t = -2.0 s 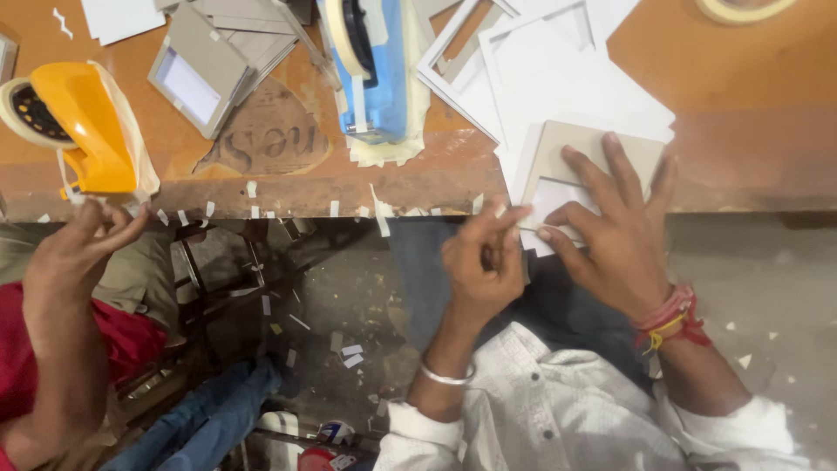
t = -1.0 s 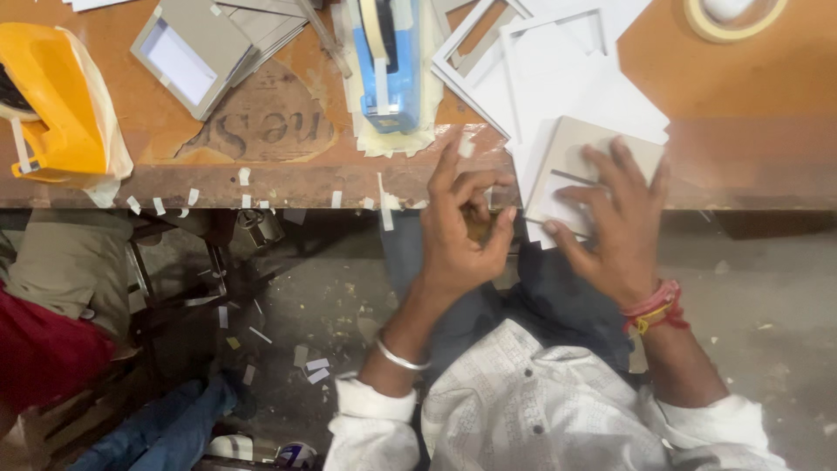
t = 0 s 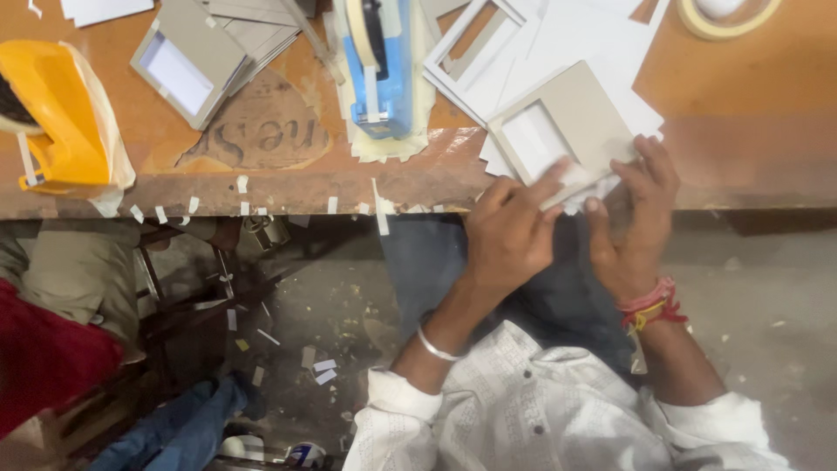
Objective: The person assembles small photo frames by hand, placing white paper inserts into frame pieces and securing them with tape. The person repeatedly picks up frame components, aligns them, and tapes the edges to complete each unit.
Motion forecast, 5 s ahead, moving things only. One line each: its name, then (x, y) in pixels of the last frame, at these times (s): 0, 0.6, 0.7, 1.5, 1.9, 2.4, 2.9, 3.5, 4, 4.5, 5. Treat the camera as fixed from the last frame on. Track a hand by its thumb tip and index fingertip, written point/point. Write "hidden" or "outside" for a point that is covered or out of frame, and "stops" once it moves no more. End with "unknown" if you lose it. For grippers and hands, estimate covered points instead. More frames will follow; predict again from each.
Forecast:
grey cardboard frame with window: (565, 136) (557, 165) (562, 161) (581, 160) (585, 158) (585, 156) (585, 161) (565, 188) (562, 185) (557, 191) (554, 233)
small piece of masking tape: hidden hidden hidden (491, 171) (478, 166) (493, 170) (495, 172) (488, 254) (508, 237) hidden hidden
left hand: (558, 201)/(565, 157) (502, 208)/(529, 179) (493, 205)/(529, 176) (508, 193)/(480, 148) (506, 186)/(475, 146) (505, 188)/(481, 153) (506, 192)/(484, 153) (491, 246)/(486, 244) (509, 231)/(508, 245) (512, 234)/(508, 234) (484, 239)/(486, 234)
right hand: (595, 196)/(615, 163) (564, 228)/(593, 158) (553, 230)/(585, 151) (544, 208)/(559, 204) (544, 207)/(559, 203) (546, 211)/(555, 205) (546, 209)/(556, 208) (531, 233)/(529, 223) (530, 231)/(526, 221) (539, 240)/(534, 237) (540, 295)/(547, 293)

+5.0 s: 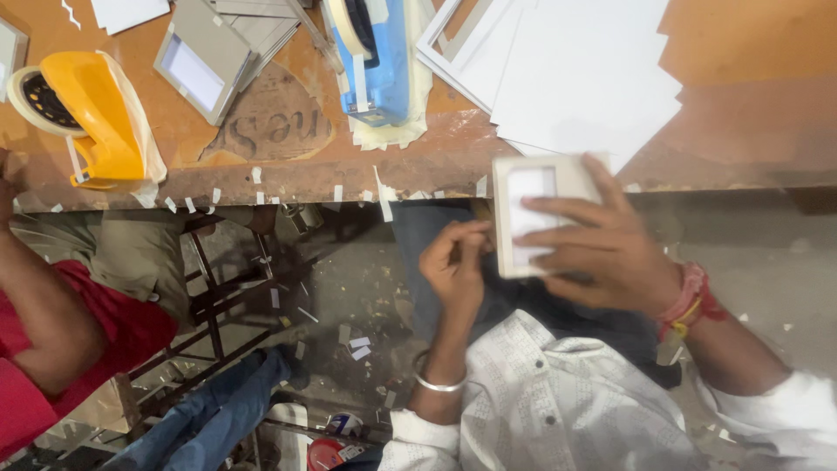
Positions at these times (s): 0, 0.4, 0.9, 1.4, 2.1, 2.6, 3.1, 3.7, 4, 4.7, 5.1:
grey cardboard frame with window: (553, 216) (535, 175) (524, 142) (525, 154) (519, 157) (517, 159) (516, 163) (515, 167) (522, 207) (523, 183) (501, 182)
small piece of masking tape: hidden hidden hidden hidden hidden (306, 43) (378, 193) (460, 202) (468, 301) (426, 214) (400, 231)
left hand: (482, 224)/(486, 218) (482, 197)/(453, 163) (484, 198)/(486, 169) (509, 208)/(498, 188) (357, 87)/(354, 92) (354, 93)/(302, 59) (429, 202)/(381, 196) (512, 219)/(467, 200) (532, 262)/(476, 240) (506, 226)/(429, 207) (454, 225)/(399, 220)
right hand: (540, 280)/(546, 278) (535, 250)/(537, 220) (518, 231)/(547, 134) (534, 218)/(538, 144) (539, 225)/(535, 151) (534, 225)/(531, 154) (537, 229)/(531, 155) (540, 229)/(528, 158) (570, 277)/(543, 188) (523, 278)/(549, 234) (552, 238)/(553, 213)

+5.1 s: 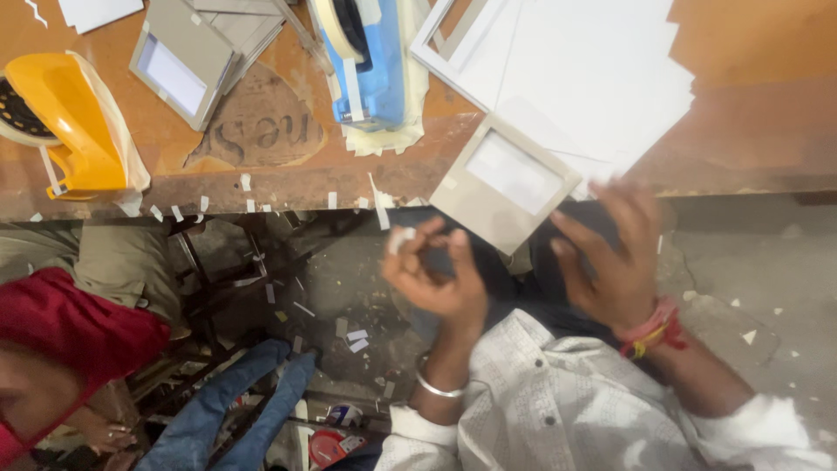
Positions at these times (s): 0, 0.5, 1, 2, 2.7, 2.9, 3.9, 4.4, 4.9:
grey cardboard frame with window: (505, 184) (542, 158) (543, 159) (539, 166) (551, 253) (555, 193) outside hidden hidden
small piece of masking tape: (402, 237) (435, 195) (439, 193) hidden hidden hidden hidden hidden hidden
left hand: (457, 230)/(400, 226) (480, 210)/(433, 191) (485, 209)/(437, 182) (501, 213)/(504, 206) (518, 234)/(507, 231) (504, 238)/(500, 238) (473, 108)/(465, 106) (480, 105)/(477, 107) (480, 106)/(477, 106)
right hand: (557, 242)/(559, 218) (524, 228)/(537, 171) (525, 225)/(514, 161) (528, 228)/(507, 167) (560, 343)/(535, 271) (534, 254)/(537, 199) (689, 23)/outside unknown

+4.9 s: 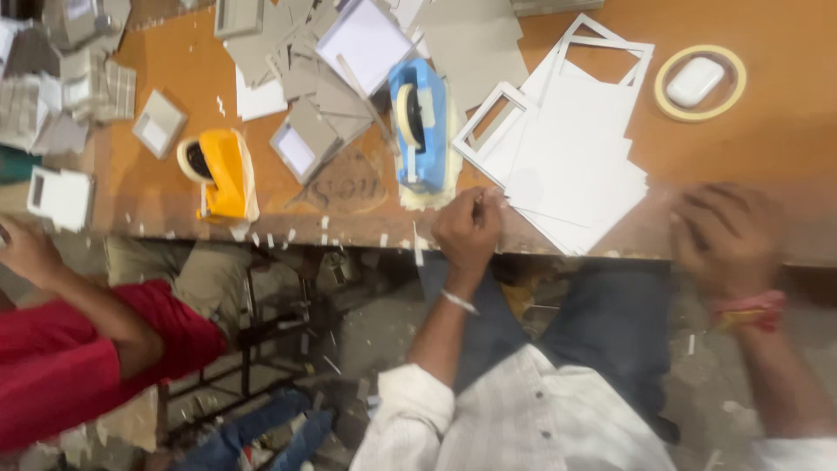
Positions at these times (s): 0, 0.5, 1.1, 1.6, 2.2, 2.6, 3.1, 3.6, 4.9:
white card sheet with window cutout: (579, 124) (579, 124) (579, 124) (579, 124) (579, 124) (579, 124) (555, 115) (542, 137) (547, 107)
left hand: (486, 189)/(484, 190) (497, 185)/(493, 187) (517, 188)/(491, 168) (501, 187)/(487, 169) (437, 205)/(416, 171) (531, 159)/(506, 128) (545, 187)/(504, 142) (514, 194)/(494, 153) (528, 217)/(535, 216)
right hand: (680, 212)/(687, 211) (670, 221)/(686, 194) (654, 209)/(664, 191) (656, 219)/(665, 199) (652, 220)/(659, 200) (622, 212)/(646, 181) (569, 191)/(614, 153) (591, 203)/(613, 171) (526, 220)/(530, 183)

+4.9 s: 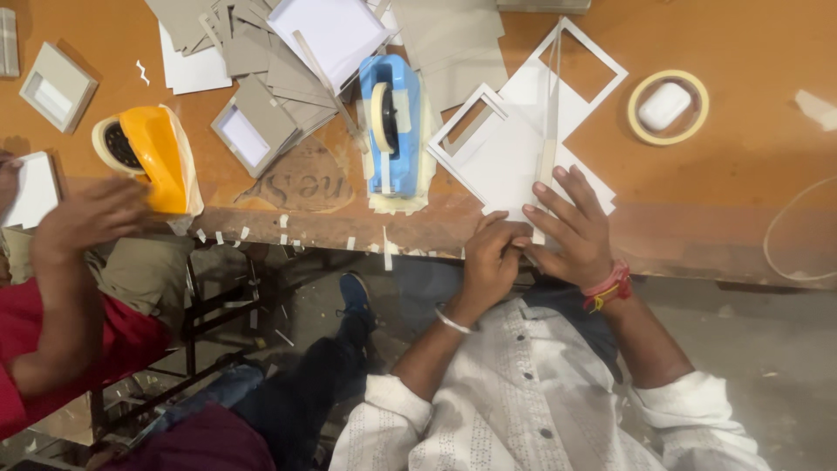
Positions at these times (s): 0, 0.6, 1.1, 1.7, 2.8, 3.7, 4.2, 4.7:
small piece of masking tape: hidden hidden hidden hidden (343, 151) (501, 213) (504, 201) (496, 199)
left hand: (519, 236)/(526, 235) (411, 452)/(387, 419) outside (354, 200)/(325, 193) (373, 180)/(341, 154) (541, 251)/(502, 209) (548, 241)/(508, 199) (534, 235)/(500, 196)
right hand: (517, 239)/(526, 209) (516, 234)/(526, 207) (520, 237)/(533, 208) (524, 238)/(541, 209) (529, 240)/(541, 204) (537, 240)/(535, 202) (540, 239)/(536, 202) (539, 259)/(538, 206)

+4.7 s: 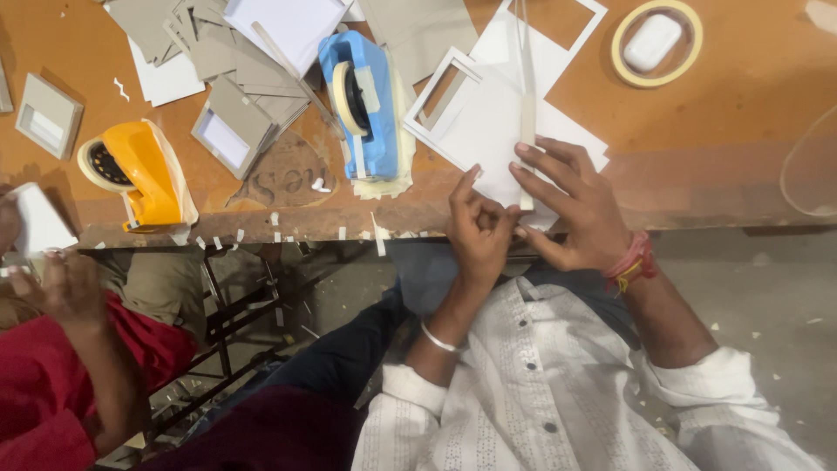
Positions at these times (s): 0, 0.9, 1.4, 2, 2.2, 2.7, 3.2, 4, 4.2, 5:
white card sheet with window cutout: (526, 98) (543, 97) (548, 107) (533, 112) (527, 115) (525, 122) (523, 121) (525, 118) (534, 117) (533, 119)
small piece of masking tape: (476, 170) (445, 198) (458, 197) (456, 199) (456, 201) (494, 242) (510, 241) (518, 233) (520, 228) (523, 225)
left hand: (522, 203)/(480, 167) (473, 211)/(448, 196) (514, 228)/(460, 195) (520, 231)/(454, 188) (517, 233)/(453, 190) (508, 246)/(493, 229) (512, 239)/(470, 191) (511, 229)/(483, 193) (508, 235)/(475, 193) (511, 209)/(503, 186)
right hand: (526, 228)/(515, 173) (559, 215)/(578, 185) (535, 217)/(539, 215) (526, 230)/(533, 231) (524, 230)/(529, 233) (518, 228)/(518, 216) (517, 225)/(518, 218) (516, 242)/(511, 221) (518, 231)/(511, 212) (530, 230)/(513, 199)

